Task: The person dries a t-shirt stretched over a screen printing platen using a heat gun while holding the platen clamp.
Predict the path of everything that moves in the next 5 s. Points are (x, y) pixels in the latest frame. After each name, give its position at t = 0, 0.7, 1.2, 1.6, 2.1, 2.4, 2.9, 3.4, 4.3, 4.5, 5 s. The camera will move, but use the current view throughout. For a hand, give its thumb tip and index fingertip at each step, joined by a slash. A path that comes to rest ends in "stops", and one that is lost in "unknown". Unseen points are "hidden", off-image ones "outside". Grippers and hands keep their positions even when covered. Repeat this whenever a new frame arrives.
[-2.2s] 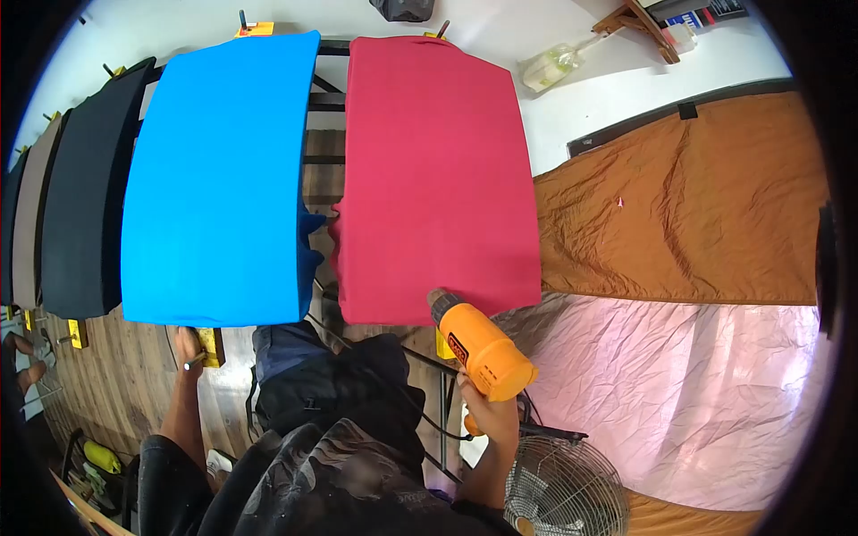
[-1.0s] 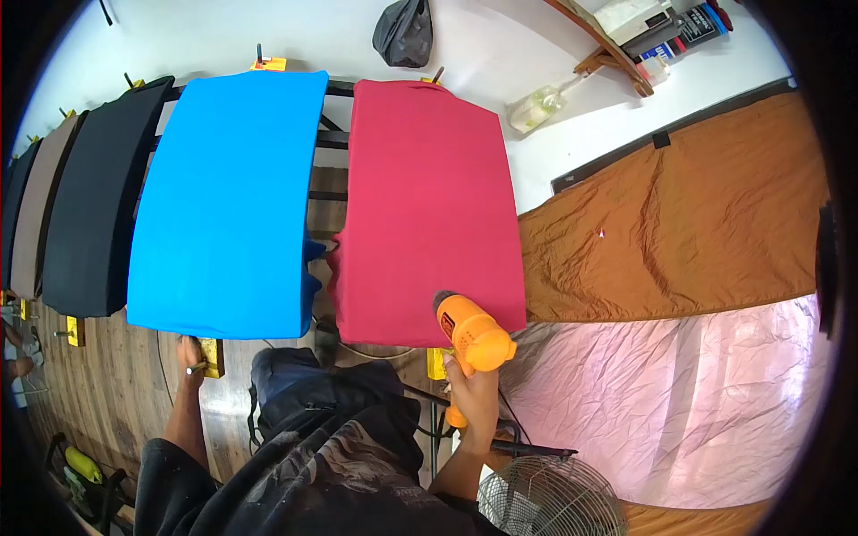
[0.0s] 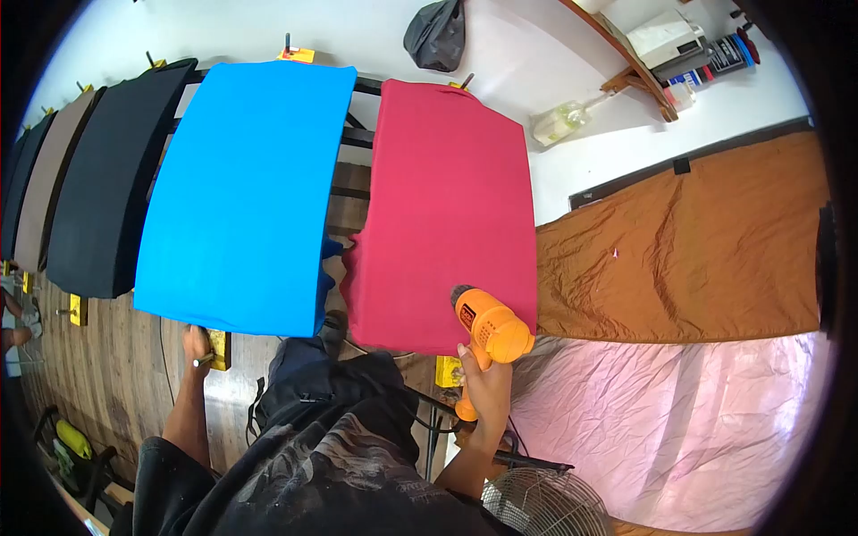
orange heat gun: (491, 326) (506, 310) (502, 301) (497, 295) (496, 311) (493, 307) (490, 340) (491, 357) (484, 363) (488, 358) (490, 352)
right hand: (462, 353)/(470, 347) (474, 331)/(481, 330) (478, 326)/(483, 324) (470, 322)/(476, 318) (470, 337)/(478, 331) (468, 335)/(475, 332) (468, 370)/(475, 362) (470, 386)/(476, 378) (458, 391)/(470, 377) (463, 388)/(473, 377) (465, 384)/(473, 374)

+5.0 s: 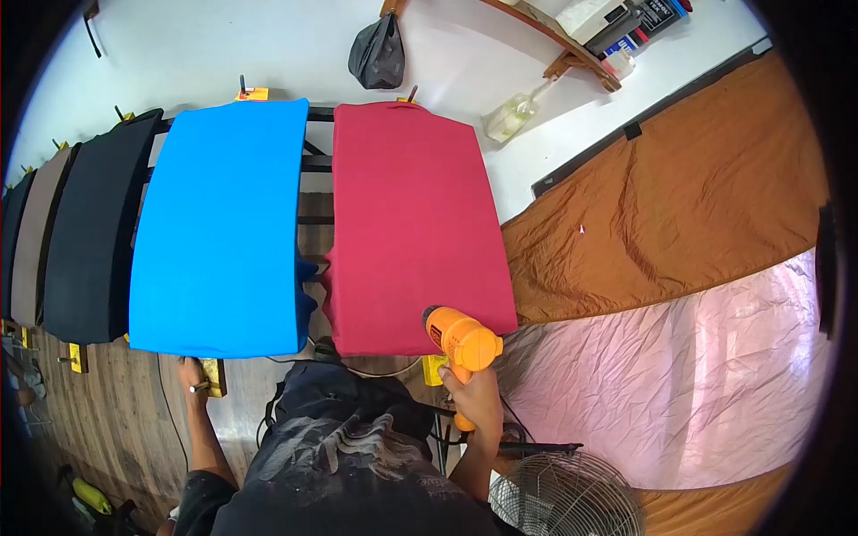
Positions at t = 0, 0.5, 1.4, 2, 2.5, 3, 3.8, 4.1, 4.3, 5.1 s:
orange heat gun: (463, 339) (457, 323) (459, 295) (455, 280) (449, 268) (448, 273) (453, 296) (450, 320) (451, 333) (452, 362)
right hand: (443, 374)/(450, 363) (440, 354)/(449, 342) (439, 325)/(447, 319) (434, 310)/(443, 302) (430, 296)/(439, 291) (430, 304)/(438, 298) (432, 329)/(442, 324) (433, 355)/(439, 347) (431, 367)/(438, 358) (428, 389)/(435, 380)

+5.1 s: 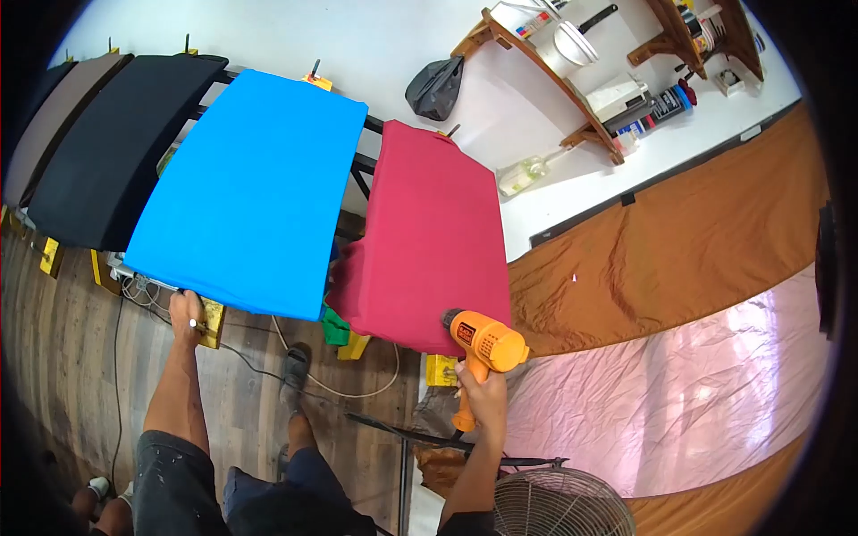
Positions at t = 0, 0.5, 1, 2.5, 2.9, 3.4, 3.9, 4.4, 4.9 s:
orange heat gun: (485, 342) (486, 353) (484, 353) (489, 324) (493, 310) (489, 288) (482, 271) (485, 277) (492, 311)
right hand: (461, 366)/(464, 361) (462, 376)/(464, 372) (458, 379)/(462, 375) (470, 348)/(475, 340) (476, 333)/(479, 325) (469, 311)/(474, 306) (466, 295)/(470, 294) (469, 303)/(474, 297) (472, 340)/(478, 332)

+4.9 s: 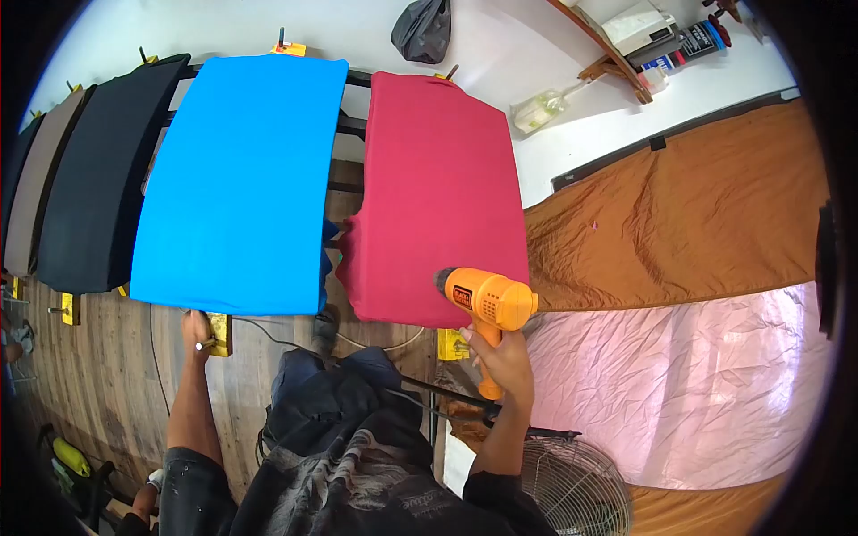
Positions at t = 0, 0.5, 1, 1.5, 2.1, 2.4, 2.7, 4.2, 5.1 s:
orange heat gun: (489, 299) (488, 319) (487, 324) (484, 320) (483, 300) (482, 280) (482, 267) (482, 256) (482, 309)
right hand: (466, 333)/(475, 322) (461, 355)/(471, 340) (458, 360)/(468, 348) (462, 356)/(469, 346) (461, 334)/(469, 324) (460, 314)/(467, 306) (457, 302)/(465, 293) (462, 289)/(469, 282) (464, 340)/(471, 331)

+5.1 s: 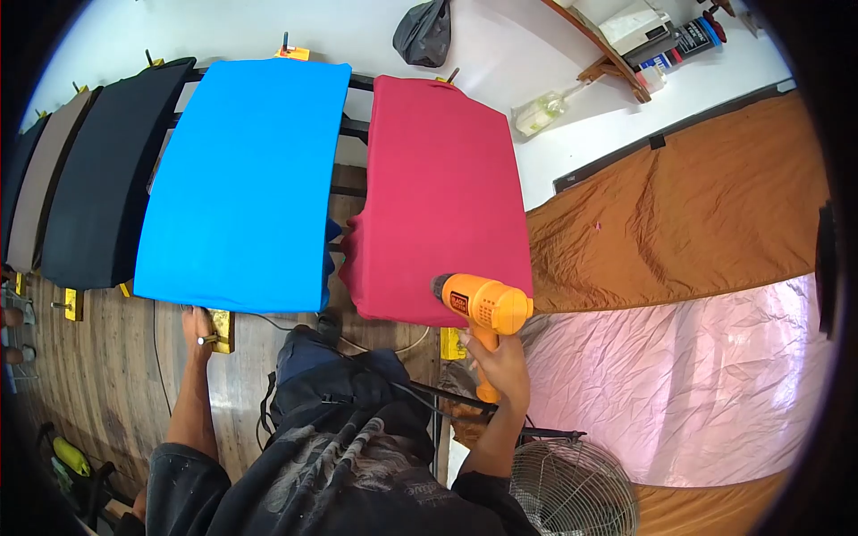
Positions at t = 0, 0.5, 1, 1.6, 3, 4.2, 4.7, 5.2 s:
orange heat gun: (484, 304) (488, 318) (487, 330) (483, 324) (483, 243) (484, 247) (477, 243) (477, 264)
right hand: (466, 336)/(473, 327) (468, 352)/(477, 340) (467, 362)/(476, 350) (461, 357)/(469, 347) (464, 274)/(471, 271) (466, 276)/(473, 276) (458, 276)/(465, 270) (453, 295)/(460, 291)

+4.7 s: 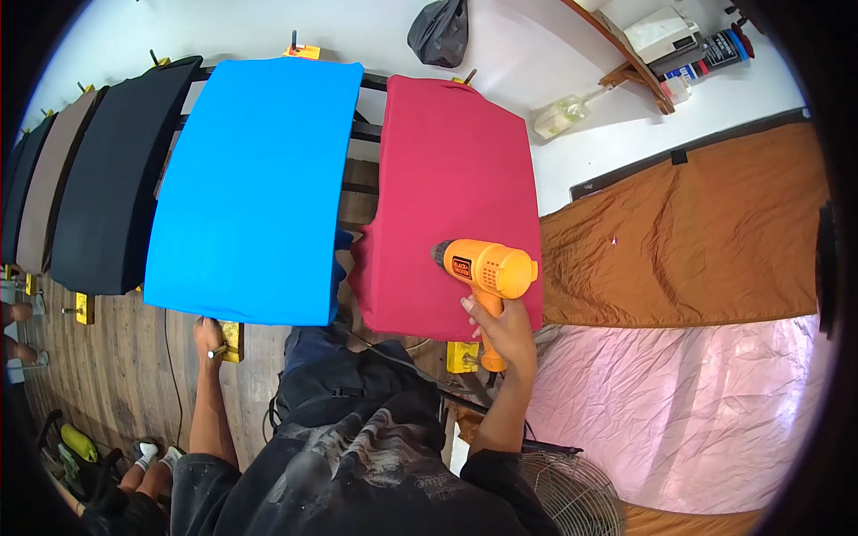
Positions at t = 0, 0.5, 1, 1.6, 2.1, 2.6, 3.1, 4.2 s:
orange heat gun: (488, 269) (486, 291) (478, 326) (477, 340) (481, 339) (481, 309) (476, 284) (473, 257)
left hand: (207, 309)/(214, 323) (210, 313)/(217, 326) (211, 311)/(222, 324) (206, 311)/(228, 324) (202, 316)/(219, 329) (204, 317)/(215, 324) (204, 315)/(215, 328) (205, 346)/(220, 333)
right hand: (466, 303)/(474, 296) (460, 323)/(468, 317) (448, 355)/(458, 349) (447, 372)/(458, 364) (464, 375)/(472, 358) (465, 344)/(470, 330) (455, 319)/(461, 311) (454, 290)/(462, 279)

